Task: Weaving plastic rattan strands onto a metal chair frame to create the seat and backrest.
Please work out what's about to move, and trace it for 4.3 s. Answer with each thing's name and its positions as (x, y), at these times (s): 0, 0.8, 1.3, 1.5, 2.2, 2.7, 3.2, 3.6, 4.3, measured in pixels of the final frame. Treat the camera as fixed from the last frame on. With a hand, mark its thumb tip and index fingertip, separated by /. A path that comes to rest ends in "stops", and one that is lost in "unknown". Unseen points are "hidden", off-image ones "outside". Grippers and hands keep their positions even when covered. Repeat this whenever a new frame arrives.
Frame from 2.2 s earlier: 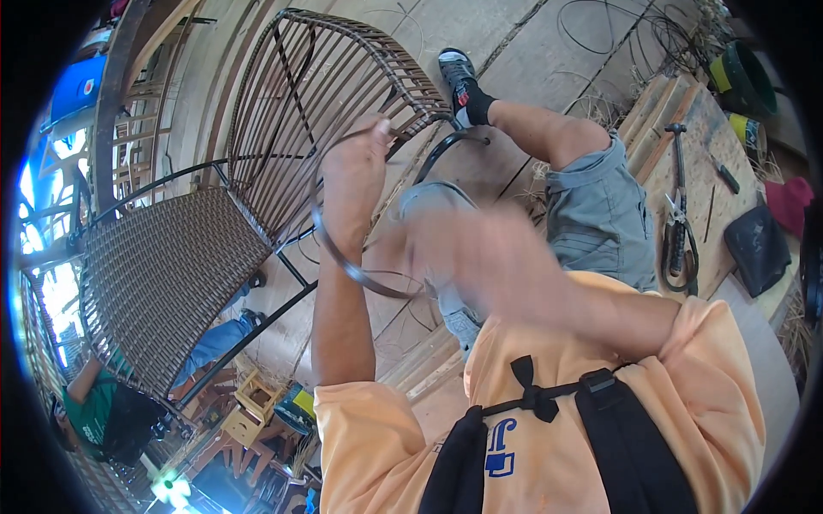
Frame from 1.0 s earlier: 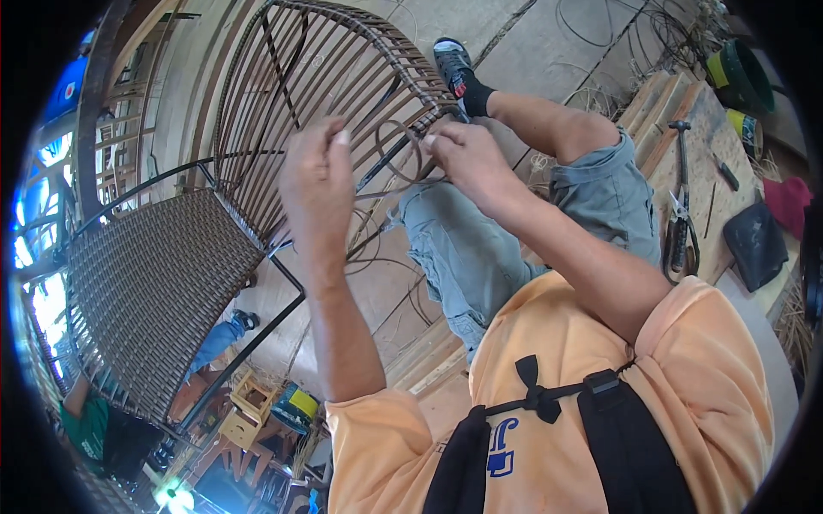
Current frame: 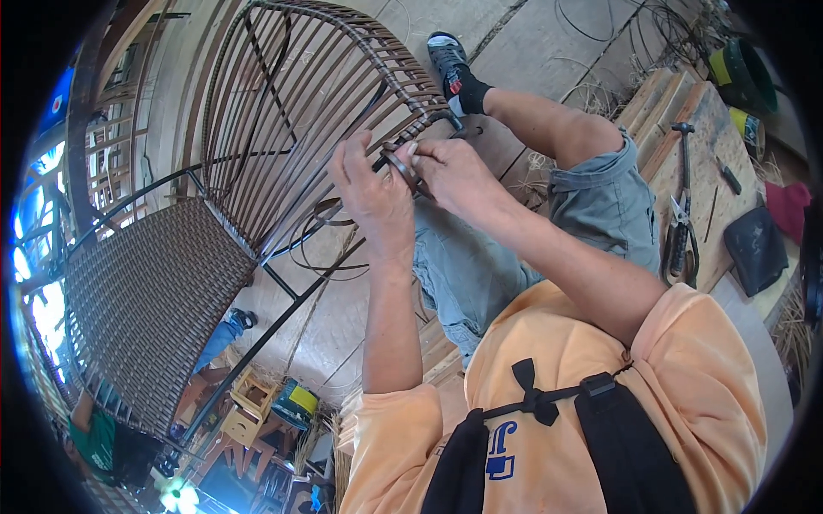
brown plastic rattan strand: (403, 171) (391, 180) (432, 156) (439, 157) (471, 240) (461, 210) outside (392, 380) (473, 205)
left hand: (406, 146)/(367, 134) (400, 146)/(376, 143) (411, 138)/(399, 130) (413, 134)/(402, 126) (491, 250)/(512, 243) outside outside (457, 437)/(459, 439) (370, 185)/(362, 170)
right hand: (413, 163)/(403, 163) (407, 164)/(404, 181) (457, 174)/(451, 186) (466, 178)/(460, 194) (508, 193)/(507, 215) (471, 203)/(476, 220) (440, 215)/(446, 229) (476, 230)/(479, 244) (485, 259)/(488, 259)

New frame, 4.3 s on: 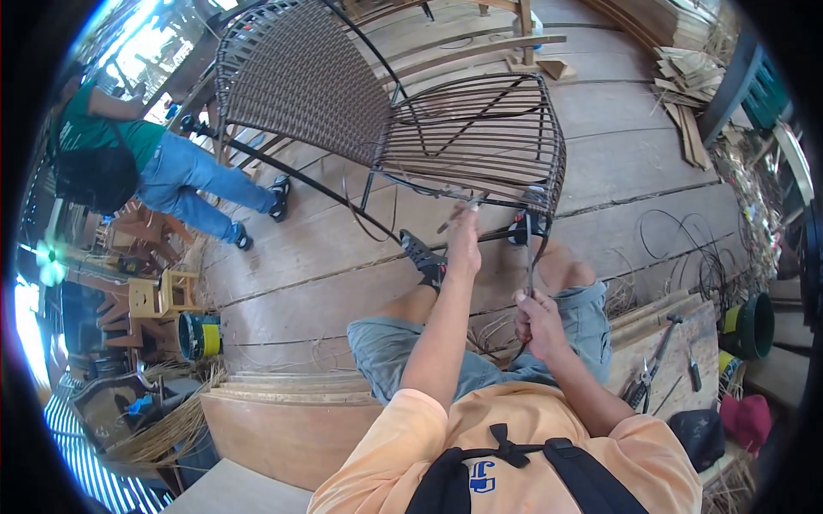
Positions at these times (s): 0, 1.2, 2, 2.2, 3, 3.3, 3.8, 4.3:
brown plastic rattan strand: (530, 267) (527, 262) (317, 480) (294, 463) (426, 406) (427, 403) (321, 363) (290, 453)
left hand: (481, 213)/(477, 206) (379, 264)/(381, 270) unknown
right hand: (520, 295)/(519, 300) (515, 280)/(518, 286) (542, 266)/(541, 276) (531, 273)/(531, 283) (514, 295)/(515, 300) (511, 301)/(511, 307) (495, 295)/(497, 299) (502, 297)/(502, 300)

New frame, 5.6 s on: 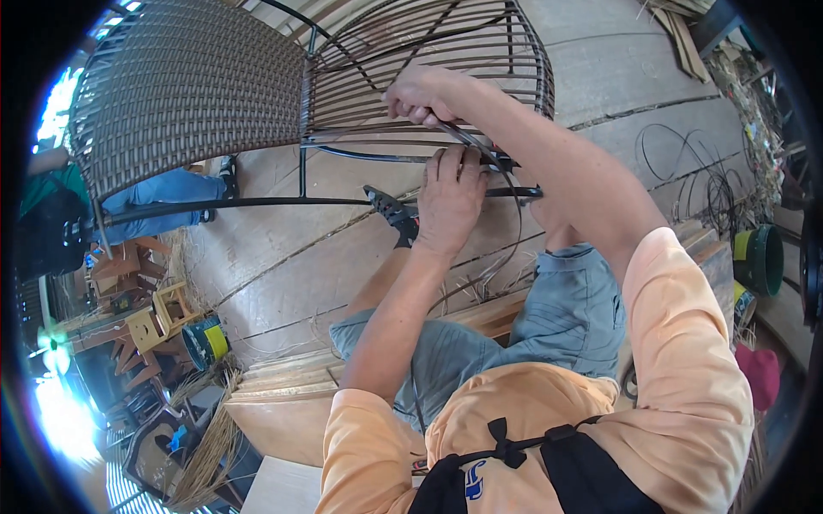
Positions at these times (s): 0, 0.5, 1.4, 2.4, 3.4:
brown plastic rattan strand: (495, 161) (390, 243) (429, 255) (429, 237) (506, 249)
left hand: (483, 180)/(474, 152) (502, 172)/(488, 154) (499, 175)/(491, 160) (496, 175)/(491, 151) (490, 223)/(478, 203)
right hand: (389, 104)/(397, 108) (518, 204)/(499, 217) (498, 201)/(494, 216) (489, 194)/(484, 187) (505, 308)/(506, 305)

